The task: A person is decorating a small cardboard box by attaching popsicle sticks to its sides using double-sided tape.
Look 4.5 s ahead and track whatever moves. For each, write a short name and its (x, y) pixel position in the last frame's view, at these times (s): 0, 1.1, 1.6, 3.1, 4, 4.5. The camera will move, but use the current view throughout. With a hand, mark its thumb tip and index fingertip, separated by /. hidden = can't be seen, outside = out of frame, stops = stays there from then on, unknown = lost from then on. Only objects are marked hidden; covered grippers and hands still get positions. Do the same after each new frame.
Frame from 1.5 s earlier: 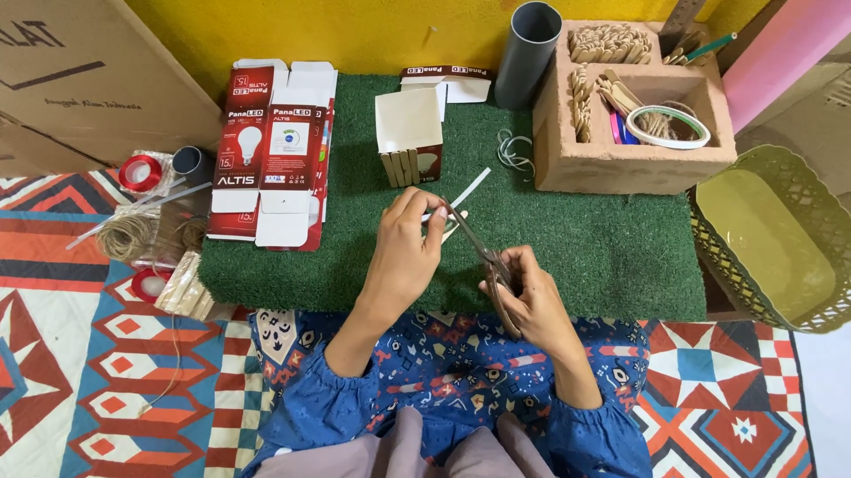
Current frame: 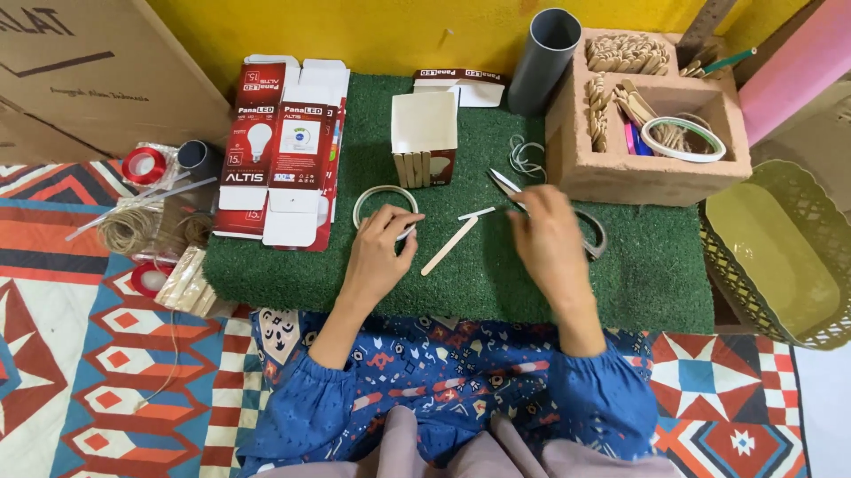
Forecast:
metal scissors: (539, 208) (546, 224) stops
wooden popsicle stick: (449, 246) (445, 248) (449, 233) (454, 241) (454, 235) (463, 235)
cut strip of white tape: (476, 214) (470, 216) (462, 242) (452, 246) (456, 252) (481, 220)
left hand: (410, 233)/(423, 219) (433, 267)/(427, 261) (425, 230)/(433, 222) (439, 242)/(442, 264) (434, 244)/(434, 250) (427, 221)/(429, 215)
right hand: (511, 217)/(513, 199) (488, 213)/(486, 212) (474, 240)/(470, 235) (470, 236)/(470, 234) (477, 248)/(471, 232) (499, 226)/(495, 227)

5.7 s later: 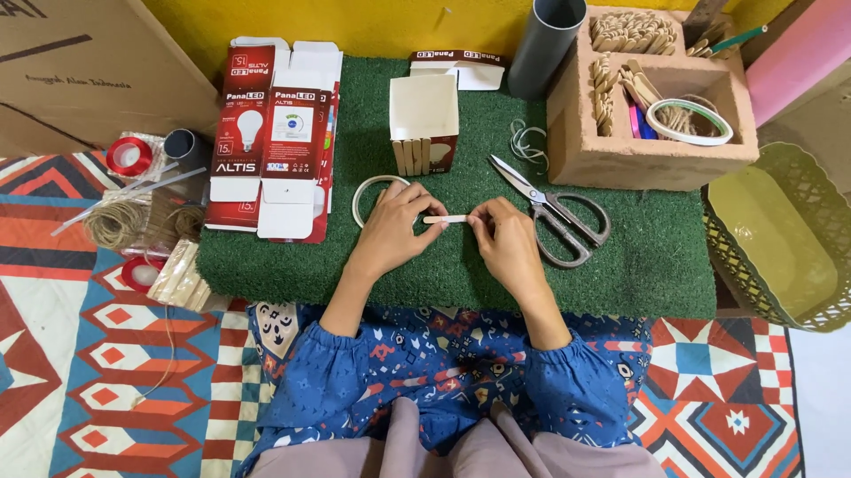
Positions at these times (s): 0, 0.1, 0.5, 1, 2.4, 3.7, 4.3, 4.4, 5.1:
wooden popsicle stick: (455, 219) (454, 219) (456, 220) (455, 220) (465, 210) (474, 233) (486, 235) stops
cut strip of white tape: (448, 219) (449, 218) (449, 220) (449, 220) (458, 212) (466, 233) (476, 235) stops
left hand: (440, 226)/(439, 219) (440, 225)/(440, 218) (442, 226)/(439, 219) (442, 226)/(439, 220) (437, 219)/(437, 216) (455, 235)/(456, 234) (445, 237)/(454, 236) (443, 237)/(451, 241) (444, 257)/(448, 265)
right hand: (474, 219)/(474, 223) (474, 218)/(475, 224) (474, 221)/(476, 225) (470, 220)/(478, 225) (479, 204)/(499, 181) (492, 229)/(506, 221) (492, 231)/(528, 213) (500, 228)/(527, 210) (463, 251)/(463, 248)

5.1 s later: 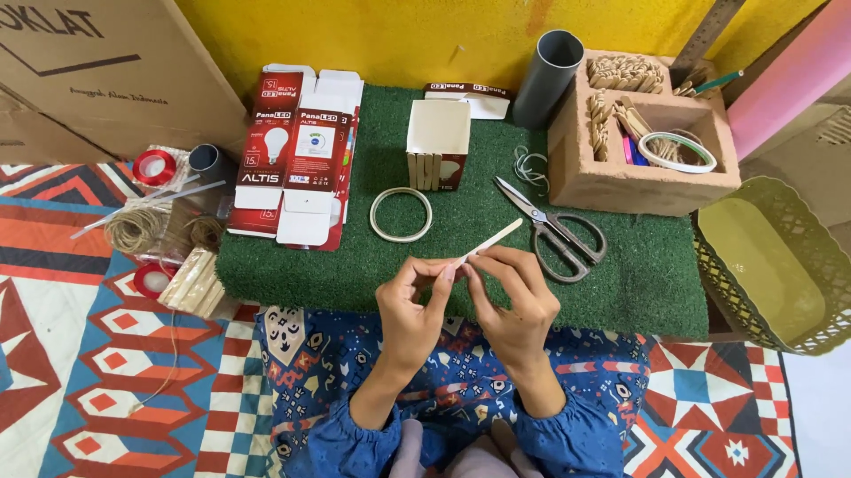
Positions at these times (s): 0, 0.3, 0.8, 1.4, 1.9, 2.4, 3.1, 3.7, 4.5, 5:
wooden popsicle stick: (484, 246) (480, 249) (477, 249) (477, 252) (478, 250) (481, 257) (421, 224) (425, 227) (542, 219) (537, 195)
cut strip of white tape: (481, 247) (478, 249) (476, 251) (476, 252) (477, 250) (478, 266) hidden hidden hidden hidden
left hand: (451, 265)/(454, 274) (456, 269)/(452, 279) (446, 269)/(449, 279) (449, 272)/(446, 284) (453, 276)/(448, 286) (444, 274)/(447, 285) (385, 242)/(390, 248) (395, 236)/(395, 242) (423, 184)/(399, 92) (449, 171)/(427, 134)
right hand: (468, 261)/(468, 257) (466, 265)/(466, 261) (473, 262)/(468, 260) (466, 268)/(465, 273) (464, 271)/(461, 274) (492, 265)/(488, 269) (540, 131)/(542, 131) (505, 163)/(499, 151) (541, 230)/(542, 229) (534, 226)/(538, 219)

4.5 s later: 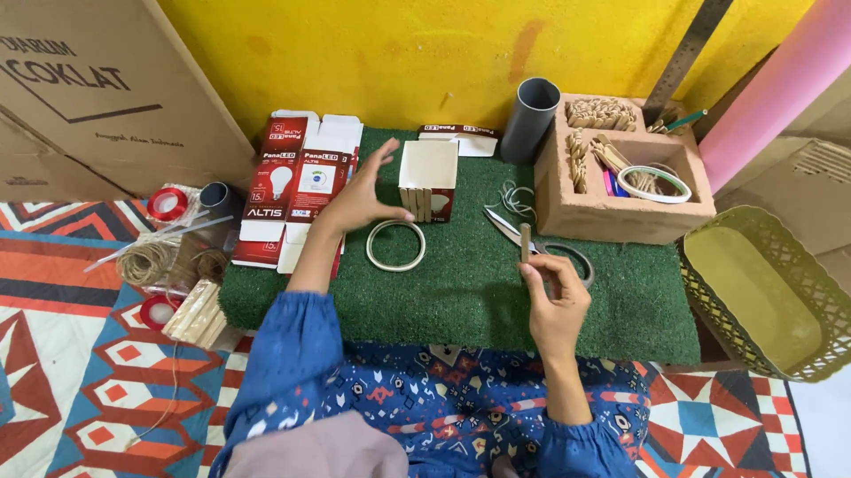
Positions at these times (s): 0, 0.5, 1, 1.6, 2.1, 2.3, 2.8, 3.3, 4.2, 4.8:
wooden popsicle stick: (525, 252) (519, 230) (465, 236) (469, 234) (472, 235) (472, 235) (473, 233) (475, 235) (486, 249) (484, 252)
small open cardboard box with sticks: (428, 181) (434, 186) (448, 233) (455, 233) (458, 232) (459, 231) (458, 231) (462, 233) (474, 247) (473, 246)
left hand: (416, 220)/(394, 139) (439, 209)/(420, 175) (454, 247)/(437, 221) (461, 250)/(443, 223) (464, 252)/(445, 222) (466, 251)/(447, 222) (465, 252)/(448, 222) (463, 254)/(450, 221) (466, 261)/(457, 227) (474, 270)/(453, 219)
right hand: (525, 263)/(526, 262) (517, 259)/(521, 253) (482, 271)/(483, 258) (483, 271)/(486, 253) (491, 276)/(489, 253) (491, 277)/(490, 254) (491, 272)/(492, 251) (492, 269)/(490, 252) (493, 237)/(487, 213) (491, 245)/(479, 214)

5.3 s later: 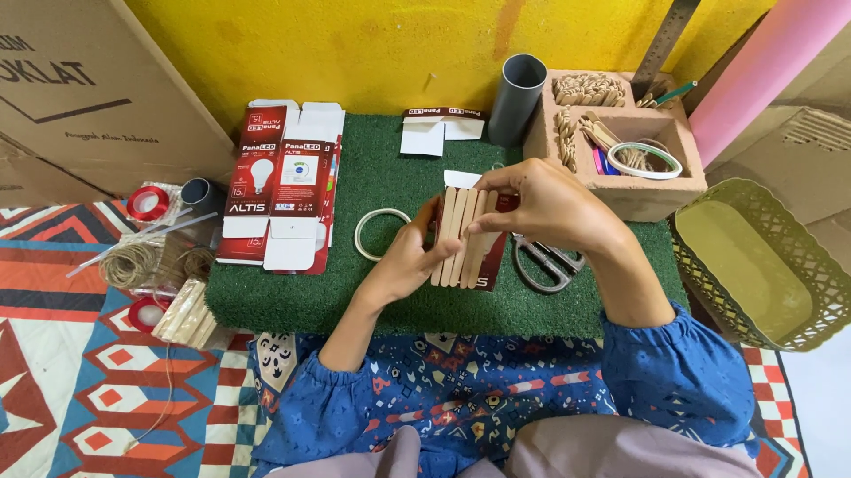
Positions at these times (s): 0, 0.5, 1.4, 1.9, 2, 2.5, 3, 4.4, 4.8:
wooden popsicle stick: (483, 238) (475, 231) (469, 225) (469, 239) (470, 239) (474, 225) hidden hidden hidden
small open cardboard box with sticks: (471, 231) (464, 224) (458, 206) (459, 211) (459, 211) (459, 206) (461, 194) stops
left hand: (462, 240)/(446, 198) (454, 221)/(444, 189) (450, 211)/(438, 180) (456, 220)/(439, 186) (456, 222)/(440, 188) (468, 240)/(439, 185) (459, 243)/(437, 173) (414, 255)/(403, 240) (427, 251)/(426, 243)
right hand: (485, 222)/(479, 210) (470, 223)/(473, 201) (462, 261)/(458, 171) (464, 254)/(452, 189) (458, 258)/(448, 192) (450, 268)/(500, 178) (475, 223)/(489, 178) (599, 155)/(599, 141) (599, 194)/(611, 192)

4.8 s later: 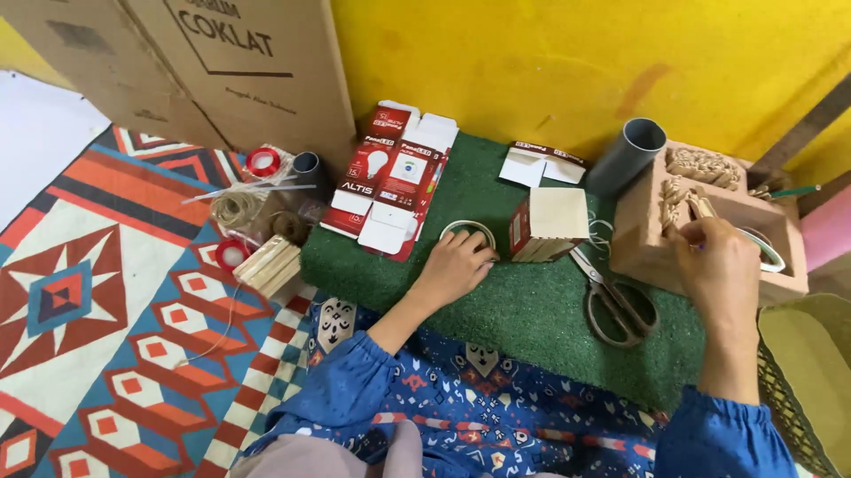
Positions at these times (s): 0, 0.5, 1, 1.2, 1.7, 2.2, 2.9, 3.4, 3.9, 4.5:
metal scissors: (604, 289) (604, 289) (604, 289) (604, 289) (604, 289) (604, 289) (604, 289) (604, 289) (600, 276) (562, 345)
roll of white double-sided tape: (467, 243) (455, 238) (474, 251) (479, 254) (516, 268) (517, 265) (526, 288) (517, 283) (509, 275) (526, 283)
wooden popsicle stick: (697, 212) (693, 201) (542, 294) (539, 291) (555, 297) stops
left hand: (488, 261)/(489, 254) (480, 257)/(480, 251) (481, 248)/(491, 247) (485, 250)/(493, 249) (523, 281)/(532, 275) (530, 283)/(540, 272) (527, 276)/(541, 270) (529, 275)/(526, 286) (520, 265)/(518, 279) (534, 264)/(536, 282)
right hand: (674, 240)/(687, 240) (715, 196)/(724, 189) (573, 280)/(573, 280) (559, 277)/(562, 277) (535, 286)/(537, 275) (538, 283)/(536, 281) (573, 275)/(567, 278) (592, 271)/(589, 268) (592, 298)/(613, 282) (541, 377)/(544, 352)

